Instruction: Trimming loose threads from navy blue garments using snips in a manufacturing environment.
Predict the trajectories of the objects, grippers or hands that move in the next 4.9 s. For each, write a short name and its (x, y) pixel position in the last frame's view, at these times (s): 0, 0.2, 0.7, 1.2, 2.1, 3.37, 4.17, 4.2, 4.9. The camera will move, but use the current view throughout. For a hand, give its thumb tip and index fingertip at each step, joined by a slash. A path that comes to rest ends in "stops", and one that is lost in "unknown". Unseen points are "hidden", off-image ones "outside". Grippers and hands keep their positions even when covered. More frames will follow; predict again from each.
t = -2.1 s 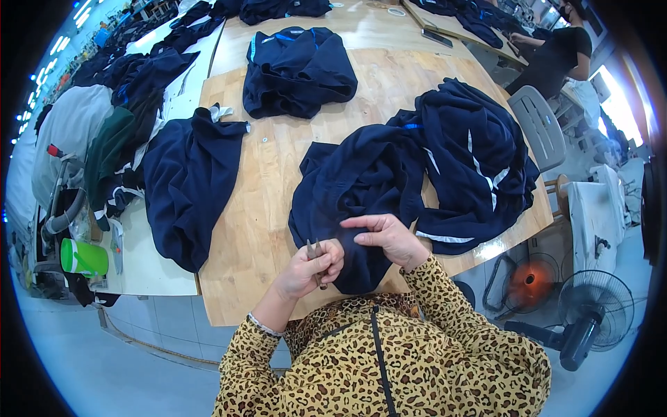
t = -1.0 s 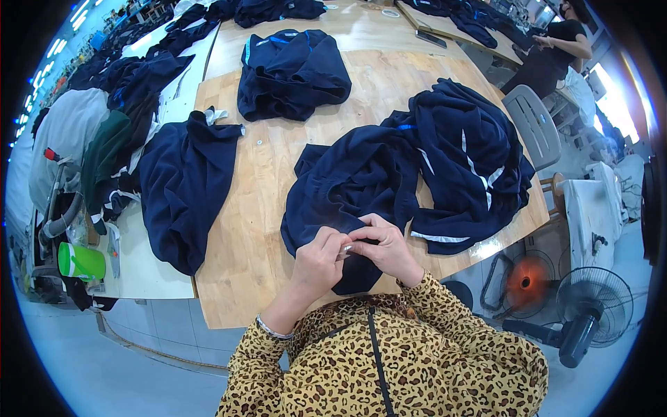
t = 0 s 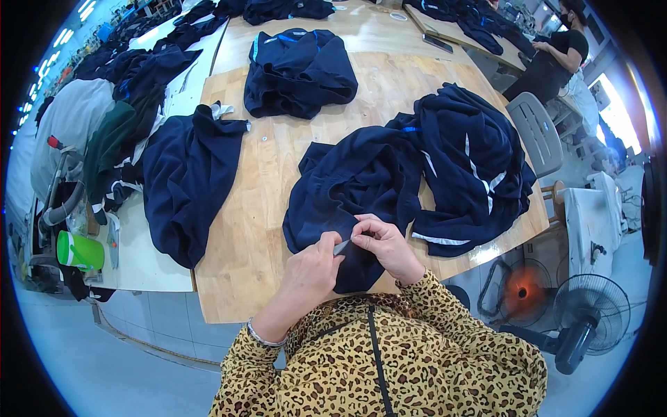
metal thread snips: (339, 248) (328, 240) (287, 256) (310, 234) hidden (351, 233) (368, 231) (368, 231) (305, 223)
navy garment with blue trim: (352, 198) (352, 199) (348, 202) (378, 217) (367, 214) stops
left hand: (341, 257)/(336, 241) (330, 251)/(322, 230) (308, 257)/(299, 234) (332, 229)/(323, 213) (354, 225)/(353, 215) (357, 243)/(351, 220) (368, 240)/(363, 230) (368, 240)/(363, 230) (317, 226)/(305, 216)
right hand: (354, 239)/(353, 239) (358, 234)/(356, 230) (368, 220)/(353, 214) (431, 190)/(425, 182) (376, 222)/(378, 215) (383, 222)/(383, 221) (383, 225)/(383, 224) (383, 225)/(383, 224) (350, 202)/(352, 198)

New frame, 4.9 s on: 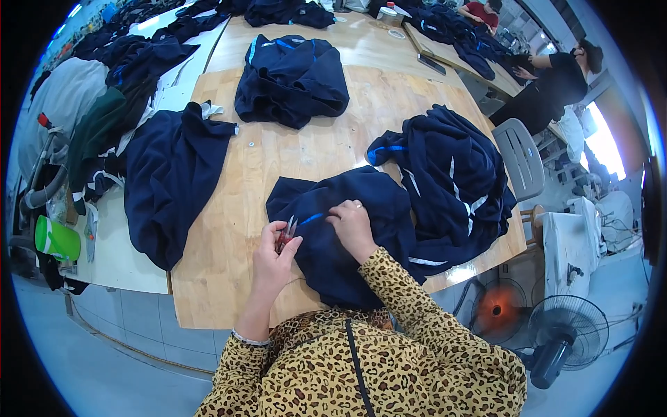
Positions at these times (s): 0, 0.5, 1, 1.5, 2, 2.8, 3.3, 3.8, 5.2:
metal thread snips: (286, 234) (286, 233) (314, 234) (339, 234) (339, 234) (282, 176) (205, 226) (146, 258) (272, 241)
left hand: (298, 238)/(286, 226) (297, 239)/(286, 227) (321, 242)/(309, 227) (340, 243)/(333, 233) (339, 242)/(334, 232) (279, 183)/(274, 169) (226, 218)/(223, 221) (177, 229)/(184, 233) (290, 243)/(288, 235)
right hand: (331, 215)/(334, 212) (346, 213)/(344, 213) (360, 220)/(357, 219) (357, 224)/(352, 222) (356, 225)/(352, 222) (326, 255)/(321, 243) (403, 205)/(400, 199) (467, 195)/(464, 187) (352, 232)/(336, 238)

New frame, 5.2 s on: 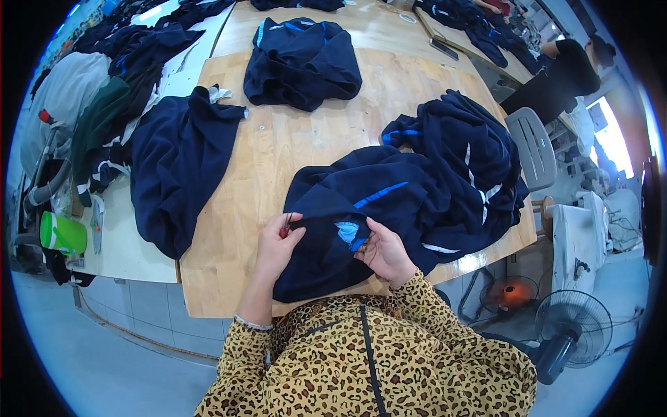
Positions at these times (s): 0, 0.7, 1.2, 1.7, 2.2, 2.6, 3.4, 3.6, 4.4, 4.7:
metal thread snips: (286, 226) (267, 231) (291, 223) (327, 227) (314, 226) (317, 233) (326, 241) (348, 241) (350, 235) (350, 235)
navy garment with blue trim: (354, 217) (356, 217) (358, 213) (365, 206) stops
left hand: (304, 228)/(302, 220) (284, 232)/(277, 224) (308, 224)/(305, 226) (343, 227)/(351, 221) (334, 225)/(336, 218) (334, 234)/(339, 230) (344, 235)/(341, 234) (353, 240)/(350, 236) (348, 245)/(346, 227) (348, 245)/(346, 228)
right hand: (368, 218)/(352, 223) (384, 213)/(364, 214) (411, 184)/(413, 171) (368, 226)/(363, 215) (365, 223)/(361, 206) (359, 229)/(354, 212) (351, 237)/(352, 217) (355, 234)/(352, 222) (366, 231)/(364, 226) (366, 232)/(364, 226)

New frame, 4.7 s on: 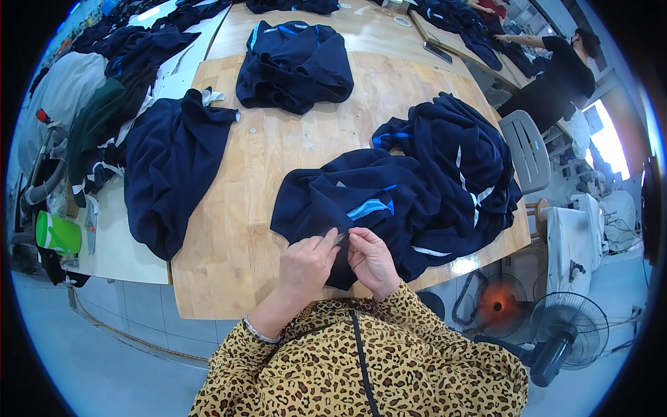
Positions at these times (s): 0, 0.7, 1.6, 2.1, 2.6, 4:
metal thread snips: (339, 239) (340, 237) (279, 224) (308, 241) (320, 218) (300, 228)
left hand: (336, 248)/(334, 231) (338, 247)/(336, 229) (298, 223)/(294, 216) (326, 236)/(322, 240) (336, 220)/(327, 205) (326, 230)/(316, 214)
right hand: (355, 235)/(353, 230) (355, 237)/(353, 231) (363, 233)/(359, 227) (355, 233)/(351, 227) (345, 239)/(342, 235) (395, 306)/(393, 304)

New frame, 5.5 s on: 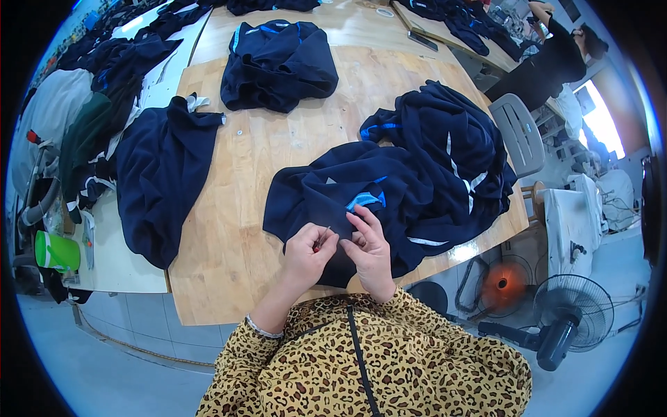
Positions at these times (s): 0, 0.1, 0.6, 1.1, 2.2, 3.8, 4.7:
metal thread snips: (321, 239) (322, 245) (321, 233) (327, 242) (328, 244) (306, 243) (317, 236)
left hand: (335, 236)/(331, 239) (337, 238)/(332, 239) (332, 241)/(323, 229) (333, 251)/(321, 236) (334, 251)/(323, 235) (327, 241)/(321, 229) (340, 236)/(337, 241)
right hand: (343, 242)/(344, 219) (344, 243)/(340, 225) (352, 229)/(345, 227) (353, 233)/(352, 220) (350, 241)/(354, 214) (368, 225)/(373, 206) (354, 239)/(352, 221)

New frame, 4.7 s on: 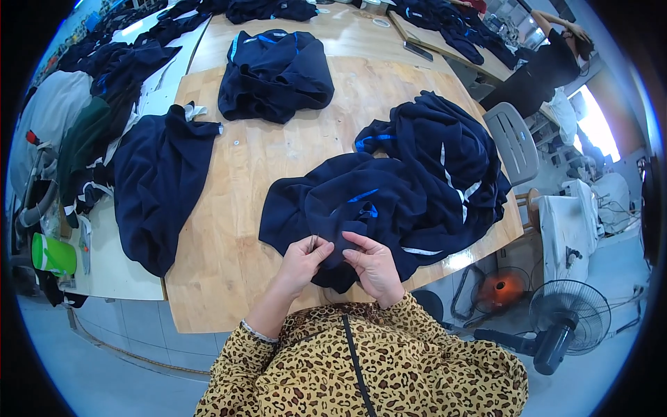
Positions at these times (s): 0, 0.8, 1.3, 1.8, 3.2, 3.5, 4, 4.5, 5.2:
metal thread snips: (312, 246) (314, 251) (313, 242) (318, 250) (337, 250) (337, 251) (311, 237) (316, 244) (324, 237)
left hand: (334, 247)/(332, 251) (335, 247)/(332, 241) (334, 240)/(334, 244) (337, 244)/(335, 245) (335, 260)/(328, 246) (334, 262)/(327, 247) (323, 244)/(315, 230) (337, 240)/(336, 244) (335, 247)/(330, 228)
right hand: (349, 249)/(347, 232) (346, 252)/(352, 223) (343, 255)/(351, 227) (346, 253)/(363, 222) (351, 239)/(346, 241) (351, 240)/(347, 241) (358, 240)/(359, 227) (353, 245)/(355, 227) (356, 239)/(355, 236)

